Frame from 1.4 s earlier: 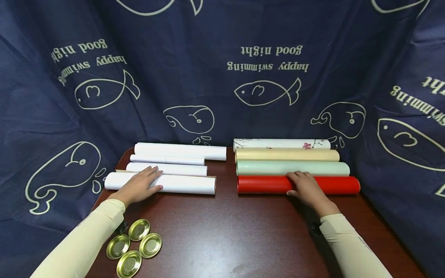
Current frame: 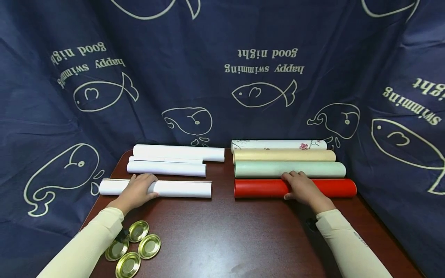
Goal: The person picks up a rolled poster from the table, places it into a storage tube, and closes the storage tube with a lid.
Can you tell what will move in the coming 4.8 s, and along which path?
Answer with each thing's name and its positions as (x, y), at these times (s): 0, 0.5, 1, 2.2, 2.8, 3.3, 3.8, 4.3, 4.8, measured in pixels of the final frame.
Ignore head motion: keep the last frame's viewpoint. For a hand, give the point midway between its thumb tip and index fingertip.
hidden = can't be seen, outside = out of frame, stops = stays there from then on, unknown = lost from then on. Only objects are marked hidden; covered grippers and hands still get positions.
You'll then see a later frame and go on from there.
large white rolled poster: (156, 188) (155, 188) (156, 189) (161, 194) (168, 195) (173, 194) (175, 193) (187, 197) (196, 198)
red storage tube: (295, 188) (295, 191) (295, 196) (292, 202) (290, 202) (290, 202) (288, 202) (286, 200) (283, 201)
left hand: (161, 188) (162, 188) (162, 190) (166, 193) (175, 194) (182, 194) (188, 193) (202, 197) (213, 198)
right hand: (287, 189) (284, 190) (283, 196) (283, 202) (281, 203) (280, 203) (277, 203) (274, 202) (271, 203)

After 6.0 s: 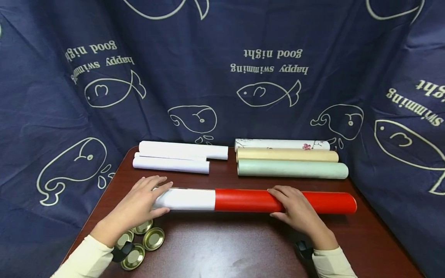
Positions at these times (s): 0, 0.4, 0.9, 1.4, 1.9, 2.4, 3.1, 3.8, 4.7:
large white rolled poster: (200, 199) (200, 197) (203, 196) (206, 198) (207, 199) (205, 202) (206, 197) (210, 196) hidden
left hand: (174, 197) (169, 195) (179, 196) (193, 199) (205, 202) (215, 202) (205, 197) (217, 198) (212, 200)

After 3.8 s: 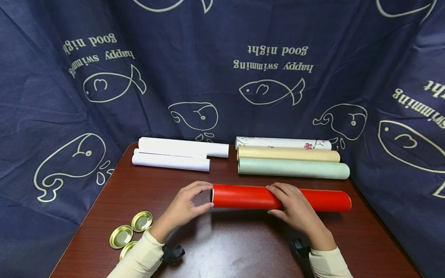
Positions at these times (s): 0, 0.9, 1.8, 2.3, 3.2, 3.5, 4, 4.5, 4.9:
red storage tube: (282, 198) (283, 199) (281, 201) (280, 201) (280, 203) (277, 204) (274, 205) stops
gold metal lid: (154, 238) (154, 238) (154, 238) (155, 236) (161, 226) (180, 210) (200, 202) (205, 204) (204, 207)
left hand: (218, 198) (213, 200) (173, 227) (167, 237) (174, 226) (191, 209) (207, 200) (213, 201) (209, 206)
right hand: (272, 201) (274, 201) (273, 202) (272, 203) (272, 205) (269, 207) (266, 208) (266, 209) (264, 211)

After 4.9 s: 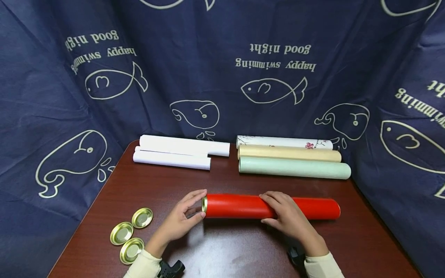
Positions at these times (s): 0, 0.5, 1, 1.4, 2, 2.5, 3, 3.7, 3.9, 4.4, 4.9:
red storage tube: (273, 207) (269, 205) (273, 200) (300, 187) (301, 178) stops
gold metal lid: (204, 205) (202, 209) (210, 207) (237, 188) (242, 181) stops
slim lavender-white rolled poster: (172, 160) (172, 160) (172, 160) (172, 160) (172, 160) (172, 160) (172, 159) (171, 160) (171, 161) (169, 163) (165, 167)
left hand: (210, 204) (207, 208) (216, 207) (218, 204) (191, 186) (184, 168) (184, 163) (179, 161) (178, 162) (177, 163) (171, 169)
right hand: (265, 210) (263, 214) (267, 209) (288, 191) (291, 183) (288, 180) (288, 176) (292, 171) (293, 166) (286, 163) (280, 165)

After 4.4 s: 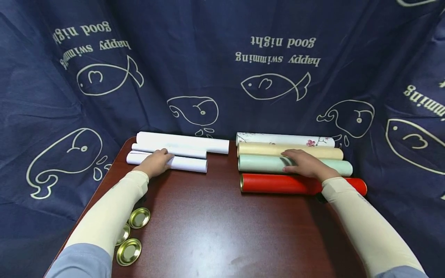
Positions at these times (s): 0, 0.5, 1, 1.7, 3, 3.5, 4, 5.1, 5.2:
slim lavender-white rolled poster: (167, 161) (162, 166) (160, 168) (165, 172) (166, 168) (166, 169) (162, 175) (172, 183) (174, 184)
mint green storage tube: (296, 165) (296, 167) (295, 166) (296, 167) (294, 162) (304, 162) (308, 190) (295, 191) (296, 191)
left hand: (175, 162) (168, 167) (168, 170) (174, 172) (176, 167) (175, 169) (171, 175) (182, 184) (183, 185)
right hand: (287, 162) (281, 163) (279, 164) (277, 166) (275, 161) (280, 160) (286, 185) (277, 191) (277, 192)

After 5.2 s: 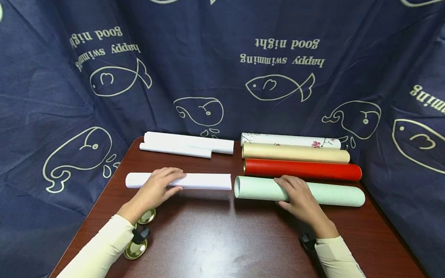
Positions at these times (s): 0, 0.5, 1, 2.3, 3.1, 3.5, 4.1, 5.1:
slim lavender-white rolled poster: (179, 181) (186, 186) (196, 190) (222, 194) (218, 194) (222, 193) (225, 196) (227, 194)
left hand: (188, 183) (196, 188) (210, 192) (235, 193) (204, 194) (218, 193) (234, 195) (229, 197)
right hand: (281, 191) (281, 194) (278, 195) (275, 197) (276, 196) (275, 196) stops

